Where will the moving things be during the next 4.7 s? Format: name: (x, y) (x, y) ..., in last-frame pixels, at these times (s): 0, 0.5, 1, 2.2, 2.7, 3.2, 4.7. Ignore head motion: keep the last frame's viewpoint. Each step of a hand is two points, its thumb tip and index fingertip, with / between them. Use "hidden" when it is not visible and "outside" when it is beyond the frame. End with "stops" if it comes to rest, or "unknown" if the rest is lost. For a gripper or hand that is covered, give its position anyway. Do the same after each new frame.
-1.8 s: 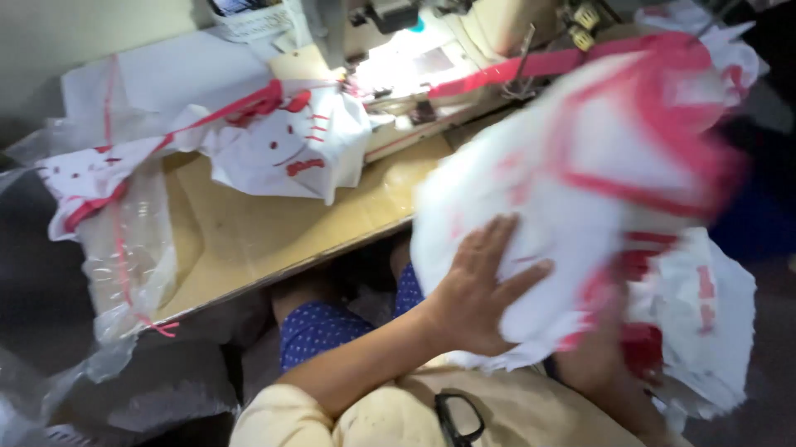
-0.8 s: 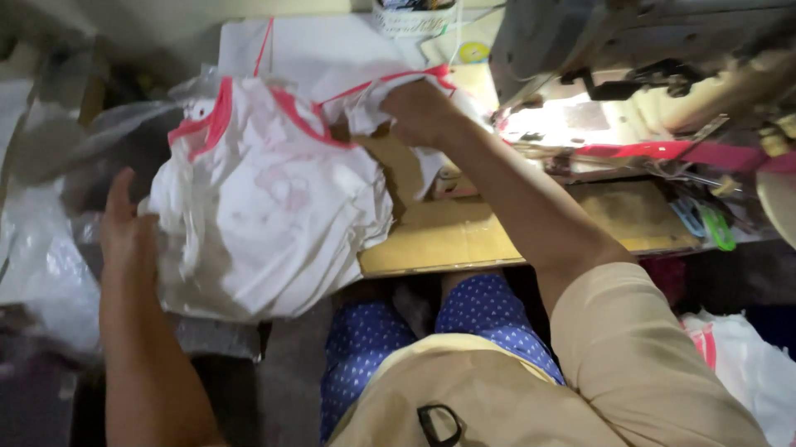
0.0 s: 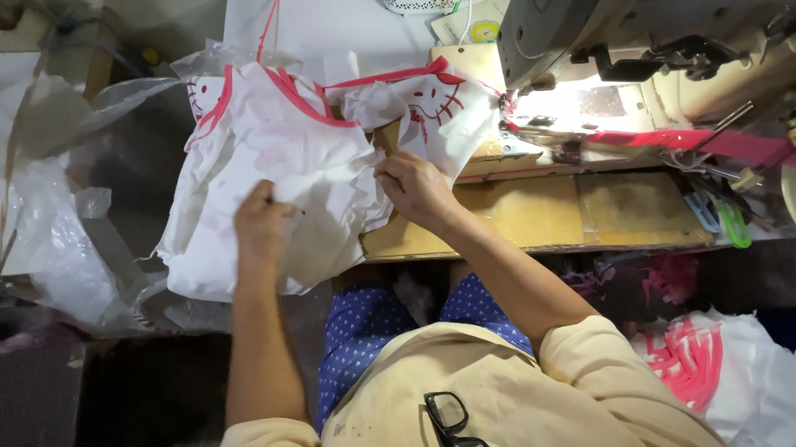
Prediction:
white Hello Kitty top: (284, 180) (280, 166) (418, 214) (414, 226) (417, 227) (448, 220) (455, 201)
left hand: (290, 211)/(285, 208) (259, 229)/(256, 219) (478, 165)/(497, 151) (250, 58)/(248, 38) (235, 112)/(194, 97) (454, 170)/(439, 128) (430, 143)/(420, 123)
right hand: (380, 180)/(377, 173) (357, 157)/(348, 132) (505, 227)/(506, 226) (496, 256)/(480, 250) (506, 238)/(507, 242) (508, 236)/(512, 241) (520, 234)/(520, 240)

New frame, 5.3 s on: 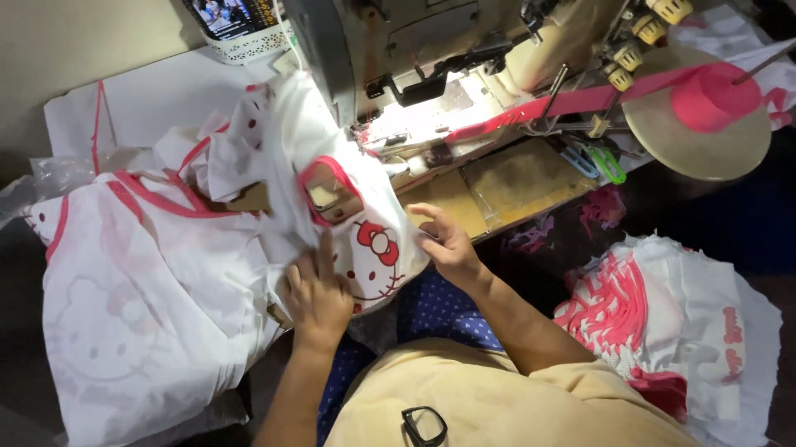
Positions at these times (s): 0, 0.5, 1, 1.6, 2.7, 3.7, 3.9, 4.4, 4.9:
white Hello Kitty top: (342, 217) (318, 207) (263, 163) (259, 139) stops
white Hello Kitty top: (143, 304) (143, 304) (143, 304) (127, 299) (115, 324) (334, 264) (351, 257) (365, 228) (340, 230)
left hand: (334, 282)/(319, 233) (272, 249)/(269, 216) (202, 207)/(161, 179) (202, 340)/(198, 330) (153, 372)/(138, 380) (356, 198)/(353, 169) (366, 190)/(353, 157) (346, 254)/(346, 232) (284, 163)/(270, 151)
right hand: (414, 237)/(405, 204) (394, 188)/(381, 173) (341, 184)/(337, 164) (252, 241)/(247, 240) (176, 251)/(143, 252) (412, 240)/(406, 240) (423, 229)/(422, 231) (426, 230)/(429, 230) (414, 242)/(418, 247)

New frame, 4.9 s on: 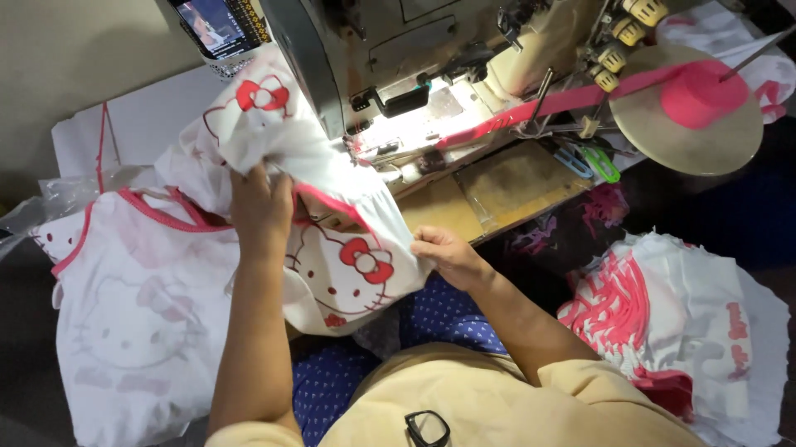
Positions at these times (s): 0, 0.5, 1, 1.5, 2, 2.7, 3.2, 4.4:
white Hello Kitty top: (336, 236) (331, 219) (320, 204) (271, 152) stops
white Hello Kitty top: (143, 317) (143, 317) (143, 317) (143, 317) (154, 311) (174, 318) (349, 263) (325, 222)
left hand: (279, 173)/(266, 162) (351, 280)/(350, 227) (311, 234)/(336, 198) (256, 197)/(234, 141) (227, 344)/(227, 344) (255, 264)/(242, 258) (361, 197)/(345, 175) (288, 183)/(261, 162)
right hand: (409, 245)/(413, 250) (411, 240)/(405, 213) (391, 201)/(381, 183) (353, 185)/(350, 177) (268, 219)/(258, 210) (330, 269)/(315, 248) (418, 234)/(420, 241) (394, 229)/(385, 220)

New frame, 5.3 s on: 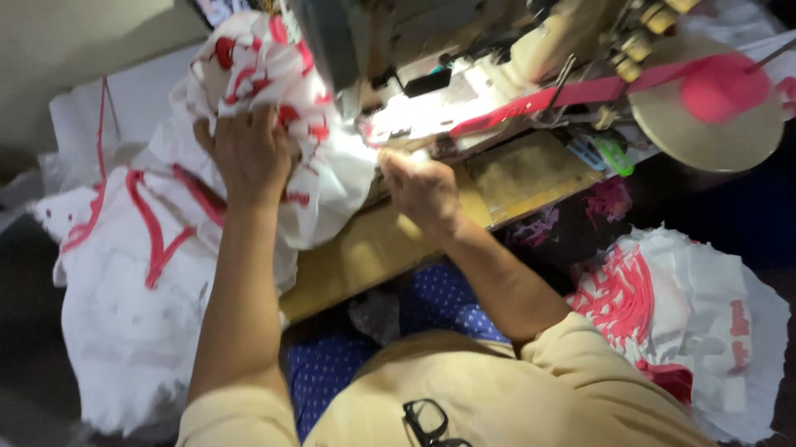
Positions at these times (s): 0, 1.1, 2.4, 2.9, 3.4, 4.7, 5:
white Hello Kitty top: (305, 155) (292, 132) (292, 132) (292, 132) (292, 132) (292, 132) hidden
white Hello Kitty top: (139, 298) (151, 305) (341, 282) (365, 268) (369, 251) (347, 211) (348, 205)
left hand: (273, 134)/(271, 120) (256, 329)/(230, 312) (280, 207)/(276, 190) (362, 175)/(364, 152) (379, 168)/(363, 144) (296, 168)/(275, 144) (354, 240)/(367, 204)
right hand: (382, 165)/(378, 160) (257, 219)/(255, 209) (419, 263)/(392, 247) (397, 230)/(400, 231) (414, 196)/(416, 203) (415, 215)/(419, 221) (418, 235)/(407, 204)

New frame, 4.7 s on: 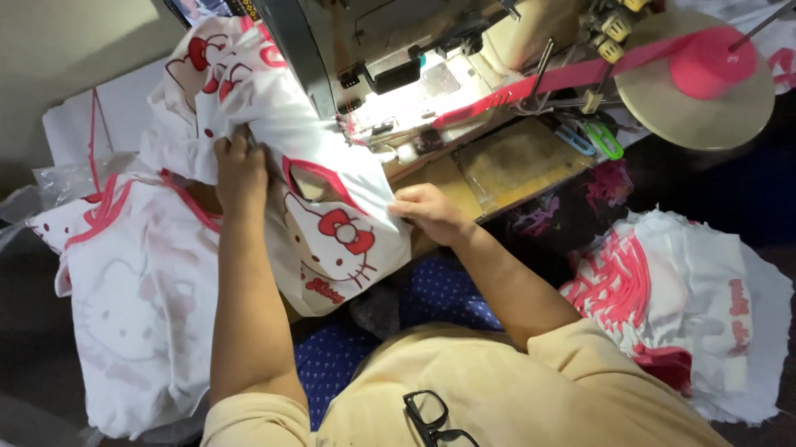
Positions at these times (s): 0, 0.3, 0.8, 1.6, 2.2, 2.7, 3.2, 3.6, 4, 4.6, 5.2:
white Hello Kitty top: (323, 211) (323, 205) (312, 211) (254, 158) (258, 160) (254, 176) (224, 166) stops
white Hello Kitty top: (143, 304) (143, 304) (143, 304) (143, 304) (145, 303) (156, 299) (133, 282) (334, 255) (352, 247) (347, 235) (332, 211)
left hand: (272, 172)/(250, 149) (332, 239)/(341, 204) (329, 260)/(353, 224) (213, 242)/(202, 215) (215, 359)/(218, 352) (217, 363)/(220, 372) (147, 371)/(130, 380) (352, 195)/(360, 176) (351, 182)/(339, 165) (310, 243)/(293, 220) (262, 145)/(246, 122)
right hand: (393, 211)/(398, 217) (396, 232)/(385, 201) (407, 219)/(396, 199) (278, 209)/(269, 190) (237, 262)/(185, 266) (209, 175)/(201, 158) (234, 284)/(215, 275) (392, 235)/(383, 227) (414, 221)/(419, 229) (426, 234)/(430, 240) (394, 211)/(391, 211)

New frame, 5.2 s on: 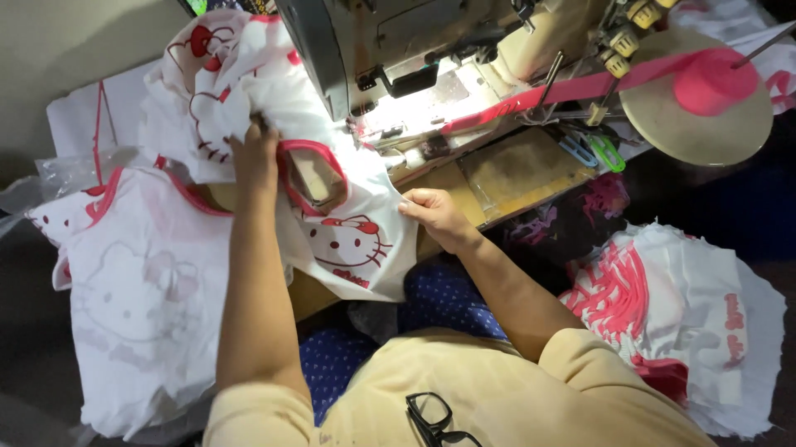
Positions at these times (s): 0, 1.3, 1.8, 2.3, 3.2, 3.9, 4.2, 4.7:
white Hello Kitty top: (336, 205) (263, 153) (262, 146) stops
white Hello Kitty top: (147, 296) (147, 296) (149, 292) (199, 292) (355, 236) (339, 216) (334, 208) (318, 206)
left hand: (266, 137)/(252, 113) (208, 222)/(185, 193) (213, 334)/(217, 329) (269, 230)/(263, 220) (348, 186)/(343, 163) (277, 147)/(267, 139) (308, 197)/(281, 151) (292, 246)/(296, 201)
right hand: (398, 207)/(395, 207) (290, 191)/(279, 169) (247, 290)/(225, 266) (337, 252)/(322, 226) (421, 192)/(424, 195) (407, 227)/(407, 231) (398, 214)/(393, 194) (399, 193)/(387, 179)

